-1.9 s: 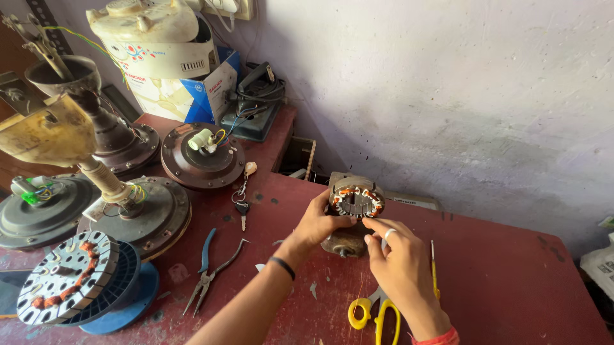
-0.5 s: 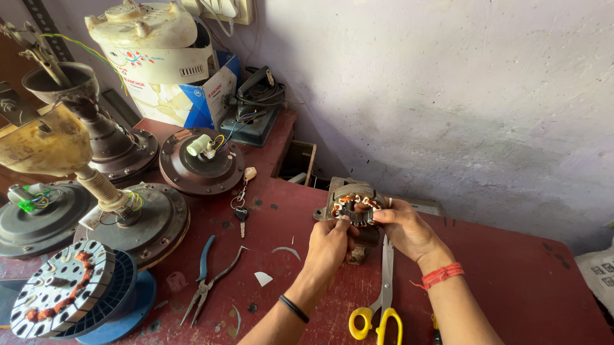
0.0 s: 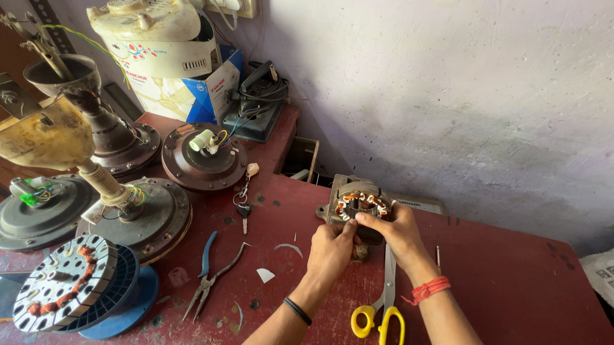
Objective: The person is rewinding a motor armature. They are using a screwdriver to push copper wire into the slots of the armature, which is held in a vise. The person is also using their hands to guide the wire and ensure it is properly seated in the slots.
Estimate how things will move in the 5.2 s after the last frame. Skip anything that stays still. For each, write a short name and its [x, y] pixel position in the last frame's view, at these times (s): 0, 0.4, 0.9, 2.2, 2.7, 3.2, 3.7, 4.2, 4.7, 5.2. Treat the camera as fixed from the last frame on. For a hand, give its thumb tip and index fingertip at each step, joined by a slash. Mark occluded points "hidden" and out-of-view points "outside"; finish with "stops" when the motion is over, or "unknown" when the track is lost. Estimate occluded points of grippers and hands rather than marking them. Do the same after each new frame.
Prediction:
thin copper wire strand: [352, 222] [353, 226] [351, 234] [351, 226] [352, 228] [350, 234] [349, 240] [335, 272] [343, 252] [352, 230]
left hand: [352, 220]/[357, 245] [353, 227]/[358, 250] [349, 238]/[354, 262] [349, 228]/[354, 249] [350, 227]/[353, 250] [348, 240]/[350, 264] [347, 255]/[344, 274] [331, 315]/[317, 326] unknown
right hand: [361, 217]/[361, 207] [362, 224]/[362, 206] [360, 228]/[358, 208] [361, 229]/[359, 210] [366, 229]/[360, 213] [358, 230]/[357, 212] stops

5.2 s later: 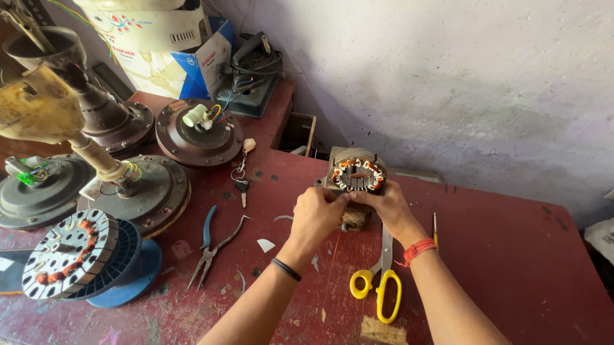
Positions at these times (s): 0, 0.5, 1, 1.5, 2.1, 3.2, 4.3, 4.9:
thin copper wire strand: [345, 196] [333, 225] [323, 251] [335, 231] [327, 245] [346, 196] [344, 188] [347, 187]
left hand: [346, 196]/[340, 210] [331, 234]/[326, 243] [305, 306]/[297, 315] [335, 229]/[336, 234] [305, 297]/[304, 295] [342, 192]/[351, 213] [343, 185]/[355, 202] [346, 184]/[357, 198]
right hand: [352, 196]/[350, 180] [352, 196]/[350, 181] [351, 197]/[350, 180] [352, 195]/[350, 181] [351, 196]/[363, 175] [358, 200]/[359, 194] [377, 166]/[361, 171] [371, 186]/[363, 177]

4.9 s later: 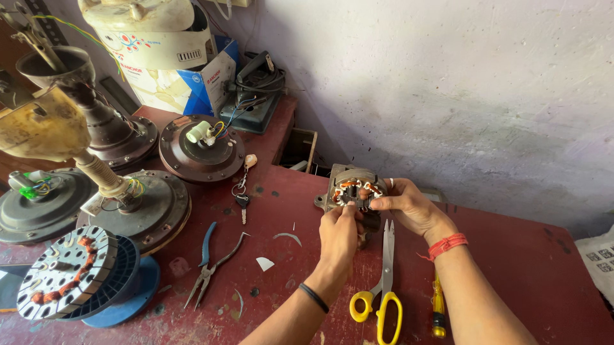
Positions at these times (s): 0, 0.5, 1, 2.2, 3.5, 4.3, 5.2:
thin copper wire strand: [350, 205] [350, 212] [349, 215] [345, 225] [336, 256] [339, 242] [343, 258]
left hand: [349, 203]/[360, 217] [348, 211]/[358, 228] [349, 213]/[357, 229] [340, 237]/[343, 254] [306, 331]/[306, 330] [339, 240]/[342, 249] [340, 277]/[339, 274]
right hand: [374, 205]/[366, 195] [362, 214]/[359, 194] [361, 217]/[358, 196] [363, 217]/[361, 203] [357, 213]/[355, 198] [355, 214]/[354, 203] [377, 217]/[393, 198]

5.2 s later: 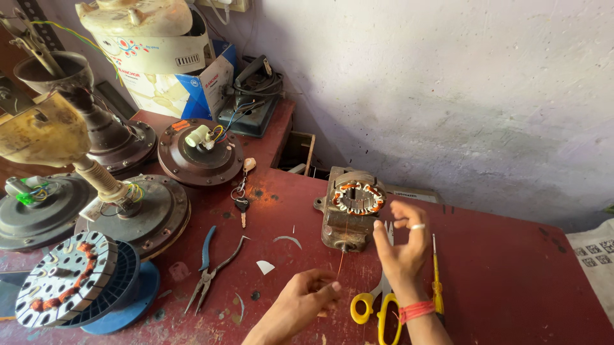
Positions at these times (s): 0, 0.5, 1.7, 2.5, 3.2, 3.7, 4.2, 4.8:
thin copper wire strand: [341, 264] [342, 250] [346, 215] [356, 214] [349, 214] [347, 217] [345, 224] [347, 225]
left hand: [338, 283]/[336, 280] [336, 285]/[334, 298] [346, 212]/[358, 224] [359, 214]/[358, 235] [347, 212]/[356, 237] [346, 214]/[356, 241] [344, 224]/[353, 254] [347, 230]/[353, 257]
right hand: [373, 223]/[389, 203] [347, 232]/[348, 223] [392, 177]/[372, 188] [369, 209]/[361, 198] [359, 213]/[362, 204] [363, 218]/[361, 208] stops

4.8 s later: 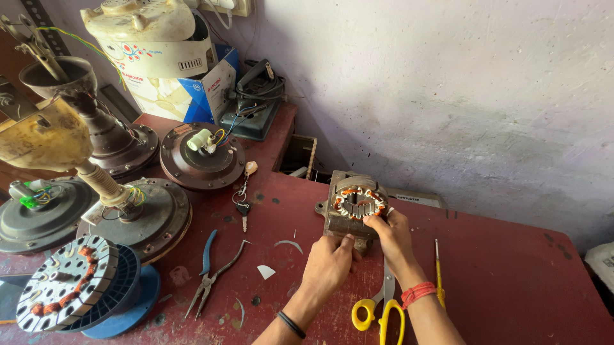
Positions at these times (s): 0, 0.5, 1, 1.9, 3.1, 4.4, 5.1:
thin copper wire strand: [349, 230] [348, 232] [348, 237] [332, 265] [344, 237] [338, 279] [350, 224]
left hand: [349, 235]/[355, 262] [347, 236]/[352, 263] [345, 244]/[352, 271] [321, 320]/[316, 326] [334, 264]/[330, 275] [338, 293]/[336, 305] [348, 220]/[357, 235]
right hand: [368, 219]/[363, 213] [366, 223]/[364, 208] [358, 223]/[358, 209] [358, 225]/[358, 212] [359, 224]/[359, 213] [350, 242]/[349, 230] [368, 227]/[372, 224]

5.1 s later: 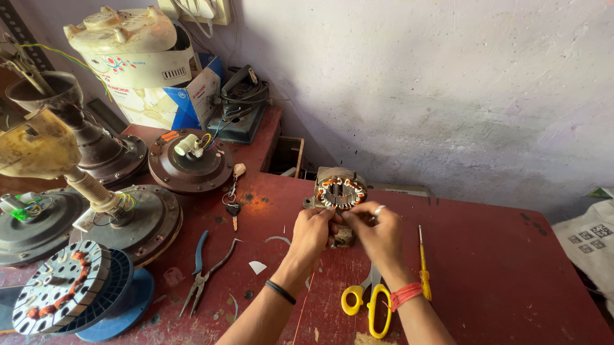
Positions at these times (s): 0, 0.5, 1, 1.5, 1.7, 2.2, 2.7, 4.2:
left hand: [329, 208]/[339, 222] [332, 201]/[342, 215] [337, 207]/[339, 220] [342, 209]/[338, 226] [341, 210]/[338, 225] [330, 211]/[337, 228] stops
right hand: [349, 214]/[353, 211] [378, 169]/[359, 184] [364, 182]/[350, 189] [358, 190]/[344, 190] [350, 205]/[344, 194] [348, 211]/[344, 197] [349, 209]/[347, 201] [343, 211]/[339, 198]

